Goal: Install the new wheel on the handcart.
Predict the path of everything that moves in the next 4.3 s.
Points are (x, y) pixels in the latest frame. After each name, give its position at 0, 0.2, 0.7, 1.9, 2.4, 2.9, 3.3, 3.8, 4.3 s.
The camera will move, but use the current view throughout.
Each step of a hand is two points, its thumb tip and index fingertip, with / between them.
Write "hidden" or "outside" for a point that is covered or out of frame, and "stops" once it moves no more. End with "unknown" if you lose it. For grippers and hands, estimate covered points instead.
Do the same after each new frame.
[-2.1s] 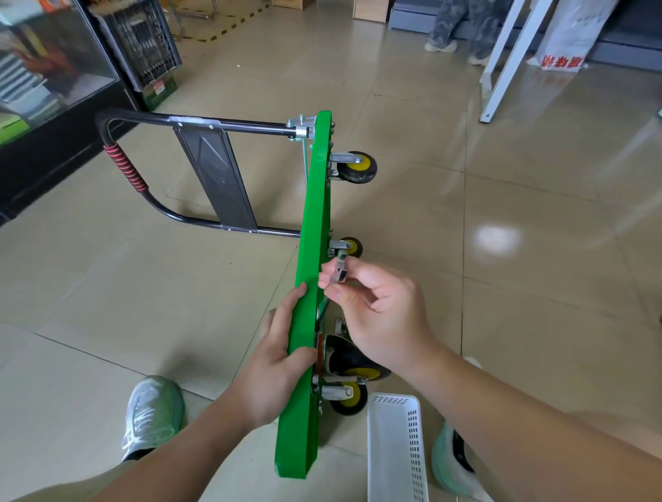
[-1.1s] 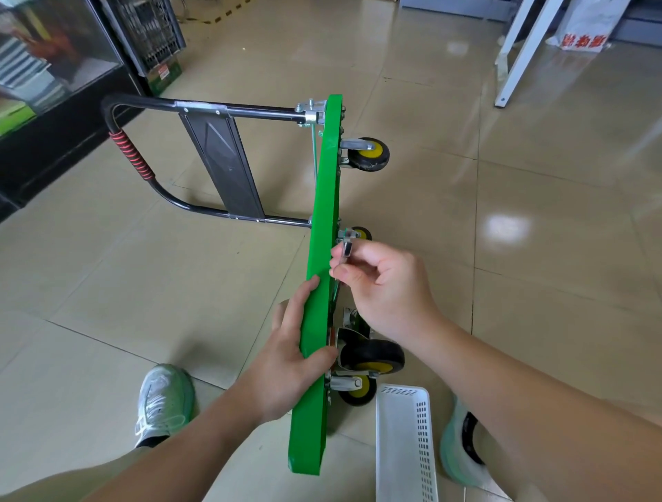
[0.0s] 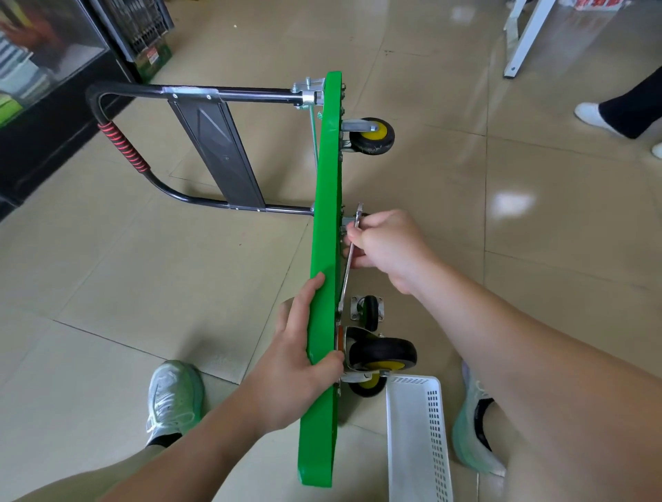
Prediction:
silver wrench: (350, 259) (360, 268) (363, 263) (343, 267) (346, 261) (345, 258) (344, 258) (348, 256) (355, 270)
right hand: (350, 231)/(346, 232) (363, 240)/(360, 241) (359, 235)/(359, 235) (334, 262)/(339, 247) (339, 240)/(342, 236) (337, 228)/(340, 230) (335, 227)/(340, 228) (340, 228)/(342, 226) (352, 250)/(353, 245)

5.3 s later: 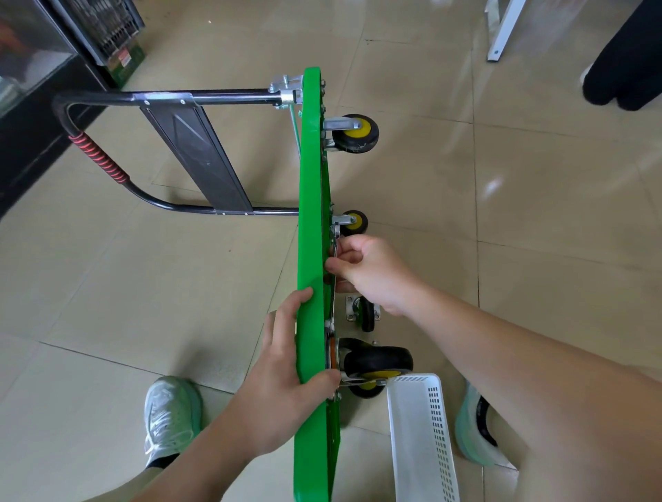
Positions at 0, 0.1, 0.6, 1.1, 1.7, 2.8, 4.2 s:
silver wrench: (334, 282) (333, 280) (338, 291) (343, 261) (339, 280) (341, 300) (335, 280)
left hand: (340, 373)/(317, 291) (338, 360)/(314, 288) (331, 339)/(321, 270) stops
right hand: (325, 264)/(327, 259) (323, 264)/(326, 259) (331, 273)/(336, 277) (338, 240)/(337, 235) (332, 271)/(331, 259) (334, 289)/(335, 292) (328, 273)/(322, 260)

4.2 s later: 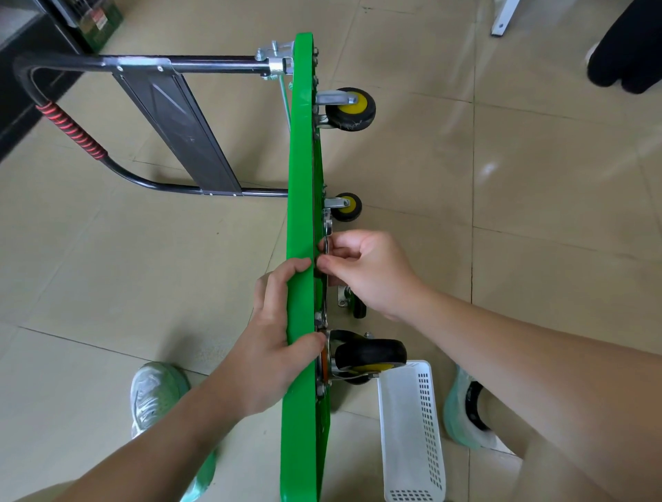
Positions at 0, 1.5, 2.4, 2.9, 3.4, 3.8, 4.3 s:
silver wrench: (326, 269) (324, 266) (331, 282) (351, 259) (324, 270) (327, 270) (330, 276)
right hand: (319, 261)/(312, 247) (316, 256)/(314, 242) (327, 269)/(330, 270) (351, 243)/(354, 238) (318, 261)/(314, 246) (320, 260)/(310, 245) (327, 264)/(328, 265)

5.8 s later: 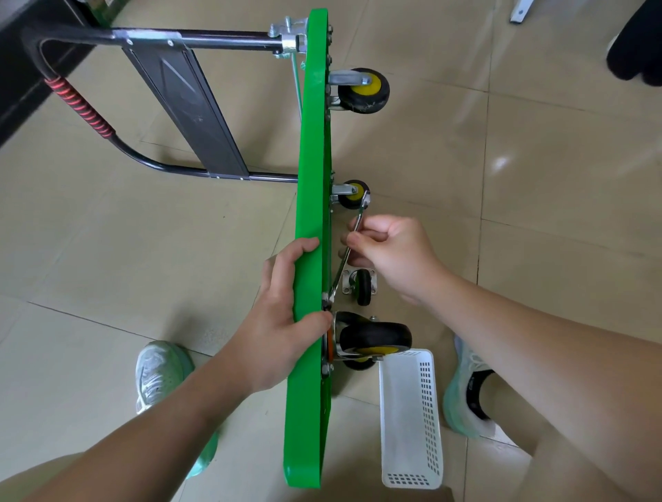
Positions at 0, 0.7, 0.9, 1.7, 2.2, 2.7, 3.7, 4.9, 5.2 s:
silver wrench: (349, 249) (339, 273) (342, 274) (336, 249) (332, 252) (339, 282) (337, 249) (339, 279) (346, 240)
right hand: (348, 240)/(346, 224) (338, 262)/(336, 264) (348, 263)/(344, 261) (332, 240)/(324, 225) (328, 241)/(326, 236) (339, 281)/(333, 280) (331, 244)/(326, 230) (343, 276)/(335, 276) (348, 227)/(345, 223)

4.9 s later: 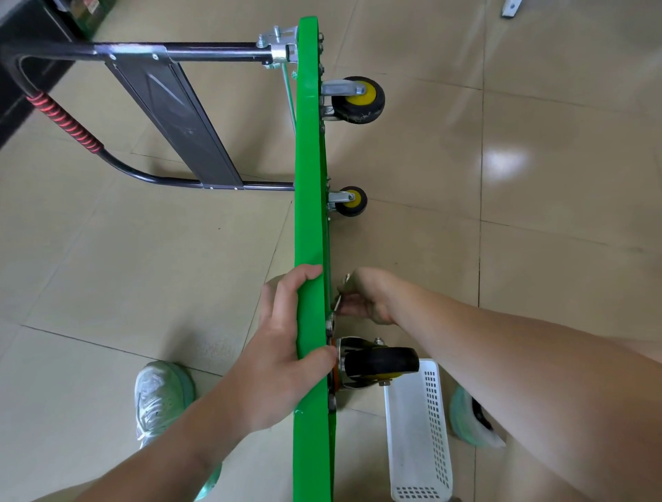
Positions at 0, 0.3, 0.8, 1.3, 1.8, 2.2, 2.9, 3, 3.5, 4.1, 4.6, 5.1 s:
silver wrench: (340, 296) (346, 259) (337, 274) (333, 274) (334, 295) (352, 253) (334, 268) (335, 269) (332, 271) (329, 289) (339, 269) (331, 274)
right hand: (344, 293)/(336, 293) (348, 246)/(345, 241) (332, 268)/(327, 256) (326, 262)/(321, 259) (333, 287)/(328, 290) (353, 242)/(350, 238) (331, 267)/(320, 253) (331, 263)/(322, 249) (325, 264)/(322, 256) (325, 273)/(324, 275) (334, 255)/(329, 250) (324, 268)/(322, 262)

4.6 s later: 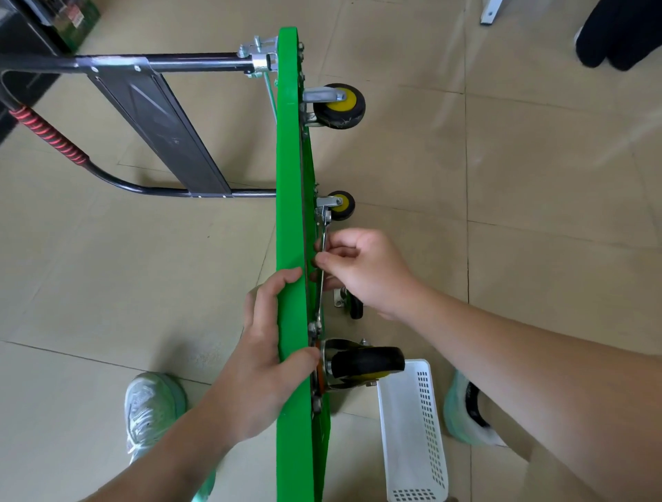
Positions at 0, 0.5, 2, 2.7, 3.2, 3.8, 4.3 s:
silver wrench: (323, 271) (315, 276) (315, 277) (320, 276) (317, 278) (318, 290) (319, 293)
right hand: (317, 258)/(312, 253) (308, 271)/(306, 265) (307, 254)/(307, 257) (312, 255)/(313, 262) (310, 260)/(311, 261) (314, 268)/(311, 271) (318, 272)/(309, 275)

